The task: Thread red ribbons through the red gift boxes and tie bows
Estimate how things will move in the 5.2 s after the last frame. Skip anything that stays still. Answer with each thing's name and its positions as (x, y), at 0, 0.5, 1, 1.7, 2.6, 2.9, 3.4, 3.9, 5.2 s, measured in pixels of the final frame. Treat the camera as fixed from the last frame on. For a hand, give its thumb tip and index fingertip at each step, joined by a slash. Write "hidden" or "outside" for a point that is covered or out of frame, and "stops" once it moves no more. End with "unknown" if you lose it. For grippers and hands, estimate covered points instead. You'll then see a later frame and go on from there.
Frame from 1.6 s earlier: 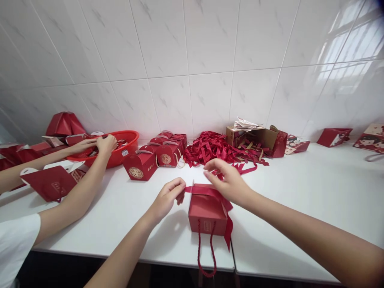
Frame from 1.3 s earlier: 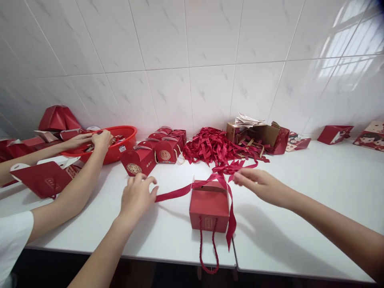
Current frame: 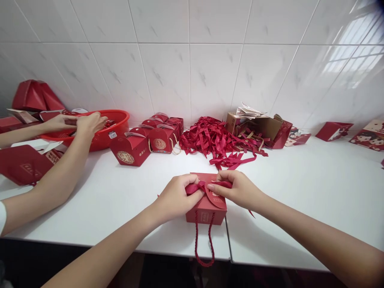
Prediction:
red satin ribbon: (205, 186) (206, 186) (206, 179) (207, 180) (209, 184) (208, 185) (205, 162) (212, 157) (206, 185)
left hand: (203, 190)/(190, 194) (187, 183)/(176, 194) (181, 207)/(183, 201) (158, 160)/(155, 154) (199, 112)/(198, 134) (209, 125)/(199, 150) (204, 147)/(191, 166) (213, 153)/(215, 165) (197, 188)/(191, 187)
right hand: (207, 186)/(219, 191) (226, 188)/(236, 196) (229, 217)/(225, 212) (255, 154)/(245, 154) (219, 116)/(216, 119) (210, 130)/(202, 131) (226, 156)/(211, 162) (231, 152)/(218, 149) (223, 176)/(219, 172)

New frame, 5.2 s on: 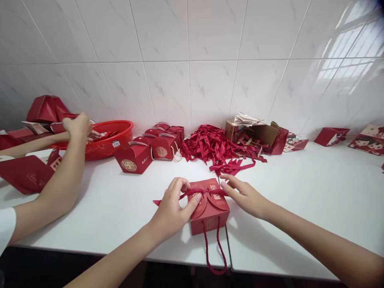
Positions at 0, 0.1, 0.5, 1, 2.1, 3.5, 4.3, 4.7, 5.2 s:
red gift box with red rope handle: (208, 208) (209, 207) (209, 205) (208, 204) (211, 204) (211, 205) (211, 205) (209, 204) (229, 206)
red satin ribbon: (206, 191) (206, 190) (207, 192) (206, 194) (208, 187) (208, 189) (209, 194) (207, 195) (233, 191)
left hand: (197, 194)/(191, 193) (199, 191)/(194, 189) (200, 193)/(198, 185) (198, 192)/(189, 182) (206, 187)/(213, 186) (191, 185)/(192, 192) (194, 187)/(189, 193) (191, 190)/(188, 196) (185, 178)/(186, 169)
right hand: (222, 182)/(218, 178) (217, 185)/(215, 173) (212, 205)/(207, 187) (219, 193)/(218, 181) (206, 190)/(213, 199) (231, 193)/(236, 191) (236, 194)/(243, 200) (230, 197)/(230, 192) (241, 215)/(226, 185)

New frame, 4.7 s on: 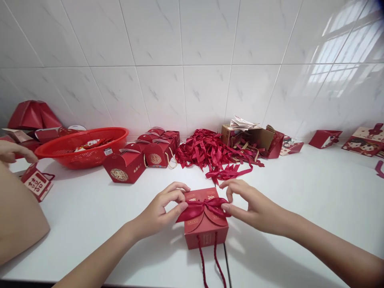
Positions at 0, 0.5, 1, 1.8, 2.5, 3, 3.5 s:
red gift box with red rope handle: (205, 219) (227, 218) (365, 171) stops
red satin ribbon: (204, 206) (231, 199) (371, 161) stops
red gift box with gold rope handle: (158, 154) (158, 154) (158, 154) (158, 154) (158, 154) (160, 157) (177, 172)
red satin ribbon: hidden hidden (234, 174) (236, 179) (227, 188) (245, 185) (254, 188)
left hand: (185, 204)/(182, 211) (179, 190)/(180, 180) (183, 192)/(186, 182) (167, 168)/(151, 161) (169, 162)/(147, 157) (171, 166)/(152, 158) (178, 186)/(165, 166)
right hand: (228, 211)/(228, 206) (240, 231)/(223, 198) (293, 181)/(288, 168) (236, 189)/(230, 193) (206, 203)/(196, 201) (223, 178)/(221, 180) (231, 179)/(233, 178)

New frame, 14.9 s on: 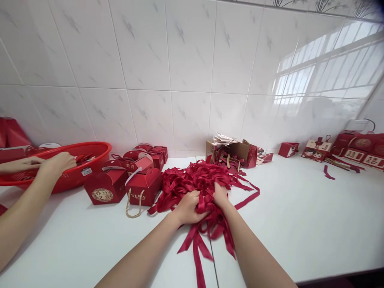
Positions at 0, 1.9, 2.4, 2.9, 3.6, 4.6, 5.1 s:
pile of red ribbons: (199, 190) (197, 199) (194, 211) (198, 213) stops
red satin ribbon: hidden (161, 132) (156, 99) (154, 124) (151, 178) (124, 171) (115, 129)
red satin ribbon: hidden hidden hidden hidden (218, 102) hidden (103, 138)
left hand: (207, 206)/(206, 201) (199, 137)/(197, 141) (217, 120)/(206, 125) unknown
right hand: (207, 184)/(211, 183) (228, 176)/(222, 176) (223, 177)/(213, 180) (220, 182)/(222, 182) (208, 113)/(213, 115) unknown

